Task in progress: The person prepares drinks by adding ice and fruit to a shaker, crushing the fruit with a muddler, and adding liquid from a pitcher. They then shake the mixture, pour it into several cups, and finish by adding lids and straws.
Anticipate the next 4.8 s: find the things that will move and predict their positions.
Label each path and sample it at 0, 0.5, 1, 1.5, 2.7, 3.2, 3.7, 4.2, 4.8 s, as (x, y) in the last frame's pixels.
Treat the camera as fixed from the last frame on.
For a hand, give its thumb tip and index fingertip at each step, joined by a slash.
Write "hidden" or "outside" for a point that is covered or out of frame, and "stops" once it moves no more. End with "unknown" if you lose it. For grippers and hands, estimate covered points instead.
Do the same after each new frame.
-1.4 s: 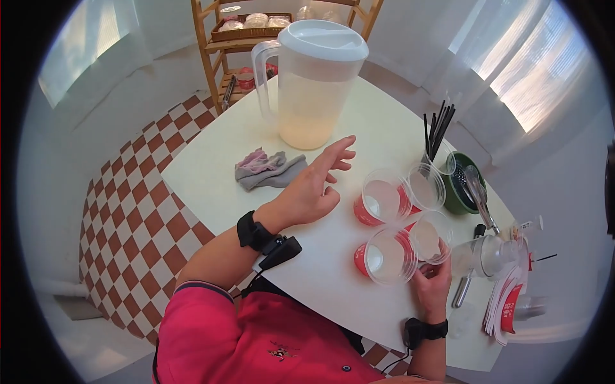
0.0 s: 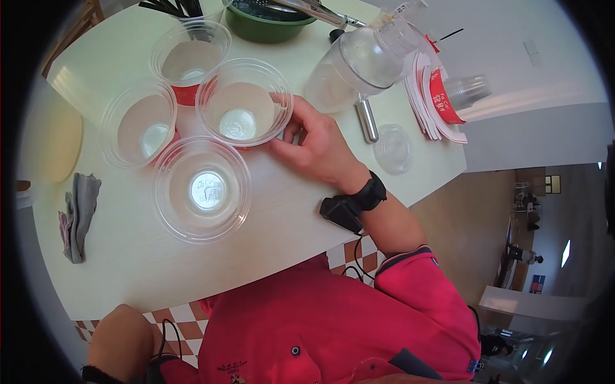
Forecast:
clear plastic cocktail shaker: (354, 65) (354, 65) (354, 65) (354, 65) (354, 65) (354, 65) (358, 67) (400, 79) (315, 329)
small clear shaker cap: (399, 33) (399, 33) (399, 33) (399, 33) (399, 33) (399, 33) (404, 37) (462, 61) outside

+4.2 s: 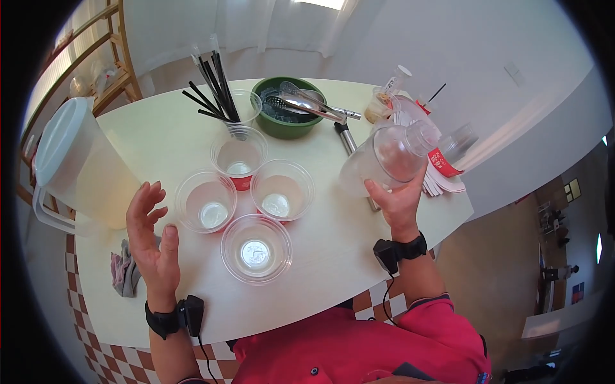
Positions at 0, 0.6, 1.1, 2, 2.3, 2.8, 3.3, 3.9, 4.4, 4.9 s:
clear plastic cocktail shaker: (386, 159) (338, 331) (287, 319) (309, 325) (318, 310) (207, 353) (130, 292) (103, 242) (133, 233) (140, 227)
small clear shaker cap: (423, 135) (379, 346) (298, 326) (319, 361) (374, 322) (369, 196) (350, 215) stops
left hand: (172, 227)/(146, 185) (323, 366)/(292, 351) (307, 358)/(251, 302) (322, 341)/(288, 293) (319, 341)/(284, 291) (247, 359)/(179, 306) (179, 300)/(105, 271) (148, 269)/(87, 226) (143, 265)/(110, 202) (138, 261)/(121, 192)
right hand: (365, 185)/(407, 138) (342, 367)/(329, 294) (299, 361)/(279, 301) (318, 355)/(296, 342) (400, 337)/(356, 288) (378, 177)/(351, 180) (345, 217)/(331, 211) (347, 220)/(329, 213) (343, 222)/(328, 214) (341, 225)/(329, 216)

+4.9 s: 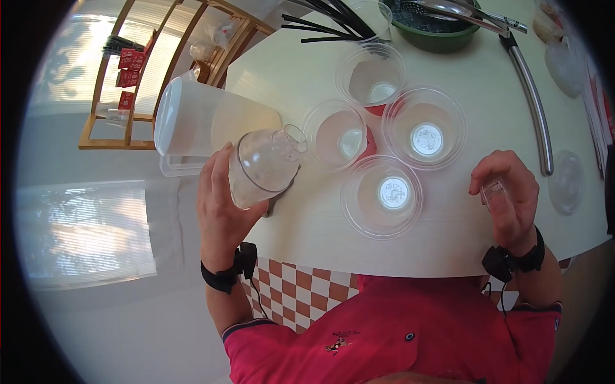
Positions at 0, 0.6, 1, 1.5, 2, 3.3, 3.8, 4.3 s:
clear plastic cocktail shaker: (263, 165) (268, 164) (268, 164) (269, 166) (273, 178) (297, 198) (297, 195) (317, 154)
small clear shaker cap: (495, 193) (494, 194) (494, 194) (493, 194) (495, 195) (487, 188) (485, 183) (498, 203)
left hand: (261, 195)/(230, 144) (254, 196)/(234, 143) (254, 196)/(235, 142) (260, 197)/(237, 143) (283, 213)/(242, 155) (290, 218)/(271, 170) (296, 228)/(262, 165) (299, 192)/(274, 114)
right hand: (489, 195)/(478, 175) (488, 195)/(478, 176) (487, 195)/(478, 176) (488, 196)/(478, 177) (489, 198)/(480, 179) (482, 189)/(473, 175) (478, 184)/(468, 169) (487, 195)/(482, 183)

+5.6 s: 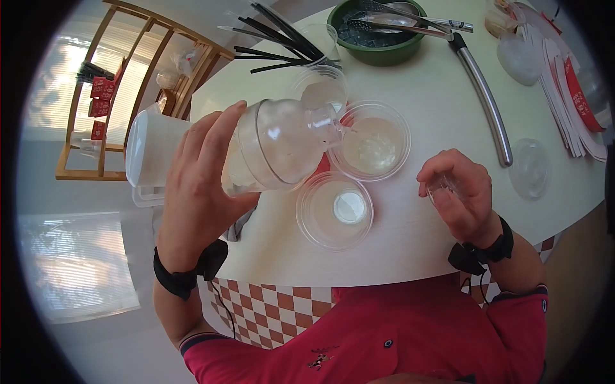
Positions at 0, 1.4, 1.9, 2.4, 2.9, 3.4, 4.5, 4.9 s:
clear plastic cocktail shaker: (269, 146) (230, 115) (229, 114) (227, 131) (215, 163) (221, 167) (260, 210) (258, 210)
left hand: (248, 184)/(244, 106) (209, 150)/(212, 83) (205, 148)/(213, 82) (223, 169)/(207, 101) (196, 189)/(201, 130) (200, 193)/(206, 134) (227, 223)/(247, 179) (219, 216)/(249, 180)

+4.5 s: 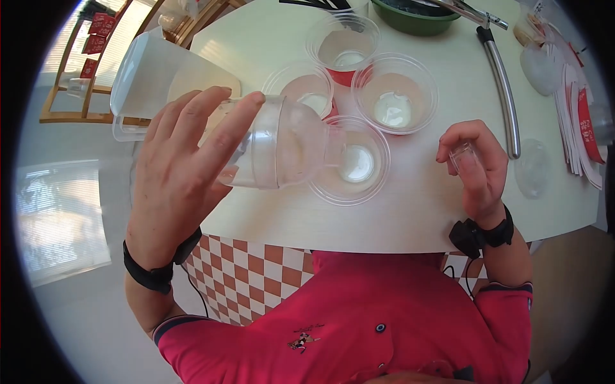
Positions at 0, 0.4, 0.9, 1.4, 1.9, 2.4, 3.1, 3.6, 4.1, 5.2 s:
clear plastic cocktail shaker: (264, 142) (264, 139) (266, 147) (273, 134) (283, 133) (281, 146) (280, 143) (280, 143) (284, 136) (276, 143)
left hand: (218, 157)/(259, 98) (212, 145)/(264, 96) (209, 151)/(274, 105) (244, 148)/(329, 103) (257, 149)/(346, 107) (261, 152)/(345, 109) (261, 154)/(338, 107) (260, 151)/(337, 106) (258, 150)/(340, 98) (254, 155)/(338, 97)

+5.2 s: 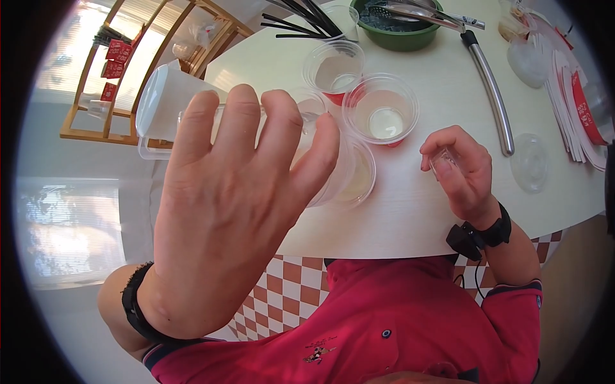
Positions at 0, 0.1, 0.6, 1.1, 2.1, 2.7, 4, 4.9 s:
clear plastic cocktail shaker: (271, 154) (267, 148) (266, 153) (261, 154) (251, 162) (252, 166) (245, 160) (249, 159)
left hand: (255, 164)/(315, 117) (252, 162)/(311, 115) (238, 162)/(297, 111) (226, 160)/(286, 106) (218, 176)/(272, 121) (224, 177)/(278, 125) (216, 173)/(270, 119) (225, 175)/(277, 120)

